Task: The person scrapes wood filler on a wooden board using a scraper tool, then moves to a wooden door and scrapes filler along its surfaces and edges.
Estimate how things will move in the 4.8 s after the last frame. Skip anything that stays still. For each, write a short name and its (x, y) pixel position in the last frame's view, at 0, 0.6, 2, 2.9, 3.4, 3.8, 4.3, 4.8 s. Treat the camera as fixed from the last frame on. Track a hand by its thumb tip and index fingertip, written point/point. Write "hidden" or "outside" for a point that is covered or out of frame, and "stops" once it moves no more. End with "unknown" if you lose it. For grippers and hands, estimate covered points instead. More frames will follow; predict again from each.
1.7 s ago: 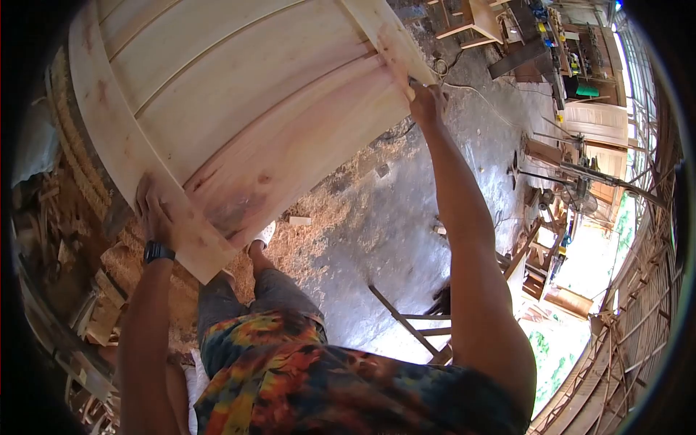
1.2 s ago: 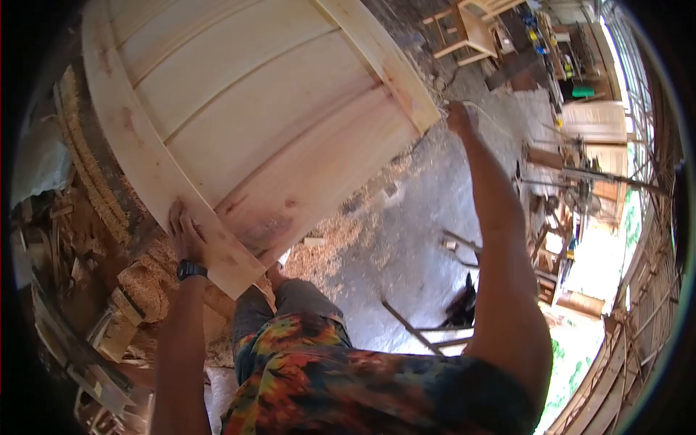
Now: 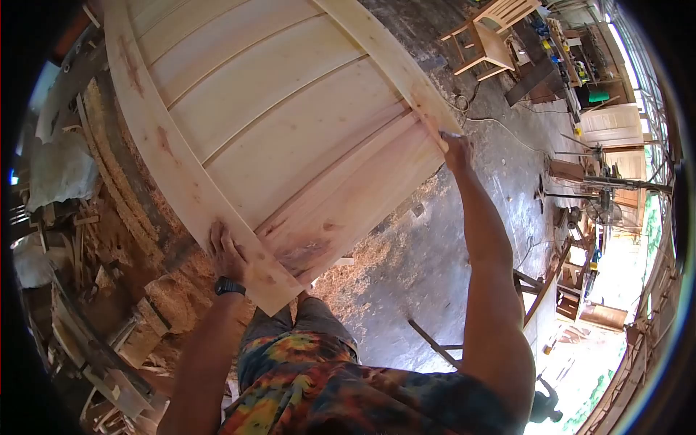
dark flat scraper: (445, 136) (443, 132) (471, 136) (464, 132) (452, 149) (472, 143) (461, 151) (454, 137)
left hand: (234, 243)/(227, 225) (233, 243)/(223, 226) (395, 149)/(382, 135) (392, 151)/(380, 135) stops
right hand: (449, 144)/(441, 133) (441, 138)/(442, 137) (475, 141)/(475, 139) (473, 140)/(458, 130) (465, 146)/(459, 145) (479, 139)/(471, 137) (461, 144)/(454, 146) (457, 131)/(455, 133)

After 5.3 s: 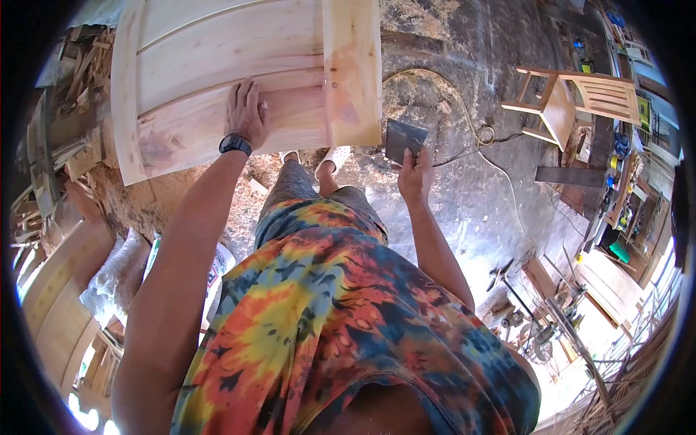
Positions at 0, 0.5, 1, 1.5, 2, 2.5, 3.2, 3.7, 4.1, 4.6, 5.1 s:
dark flat scraper: (405, 141) (390, 154) (356, 160) (332, 163) (365, 163) (366, 164) (371, 137) (373, 146) (377, 113) (375, 125) (322, 176)
right hand: (408, 150)/(409, 149) (381, 163)/(380, 160) (343, 162)/(338, 162) (333, 166)/(334, 166) (381, 170)/(380, 169) (383, 168)/(383, 166) (390, 137)/(389, 139) (391, 147)/(390, 148) (395, 111)/(393, 111) (388, 122)/(388, 111) (333, 175)/(333, 166)

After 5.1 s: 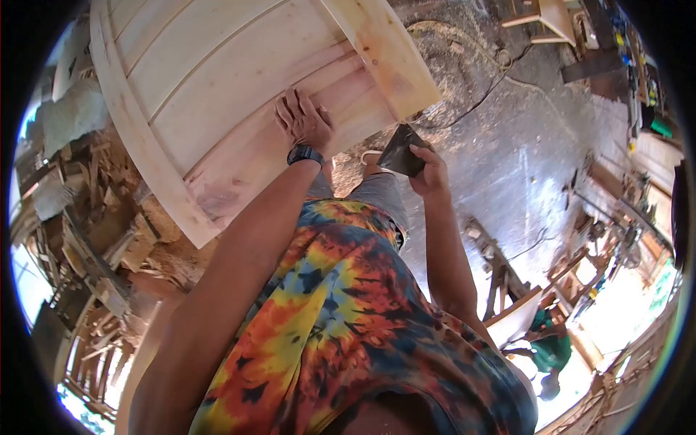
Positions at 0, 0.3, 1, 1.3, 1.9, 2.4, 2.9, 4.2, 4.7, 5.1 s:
dark flat scraper: (403, 151) (390, 158) (384, 144) (395, 138) (383, 147) (385, 145) (383, 141) (387, 142) (390, 139) (373, 154)
right hand: (415, 146)/(409, 138) (405, 155)/(394, 148) (392, 144)/(393, 133) (394, 140)/(397, 129) (391, 147)/(389, 138) (394, 146)/(394, 134) (390, 140)/(390, 131) (398, 139)/(396, 129) (393, 140)/(394, 128) (377, 156)/(379, 143)

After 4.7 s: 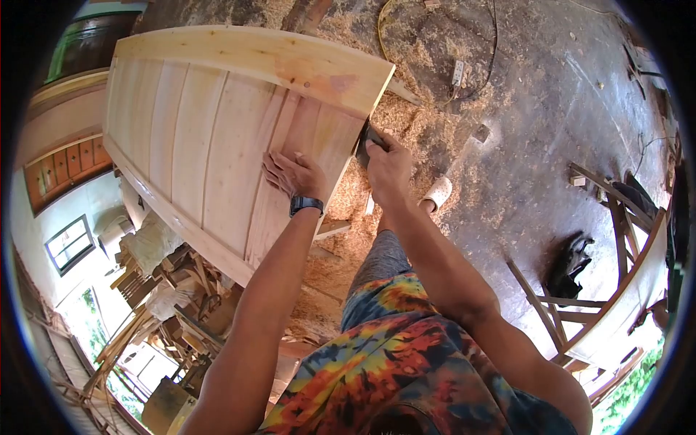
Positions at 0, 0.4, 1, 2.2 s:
dark flat scraper: (369, 142) (368, 166) (364, 153) (454, 321)
left hand: (297, 154)/(274, 148) (299, 155)/(274, 148) (298, 155)/(271, 150) (396, 215)/(390, 213)
right hand: (369, 142)/(368, 129) (370, 166)/(370, 151) (360, 160)/(361, 143) (462, 324)/(462, 320)

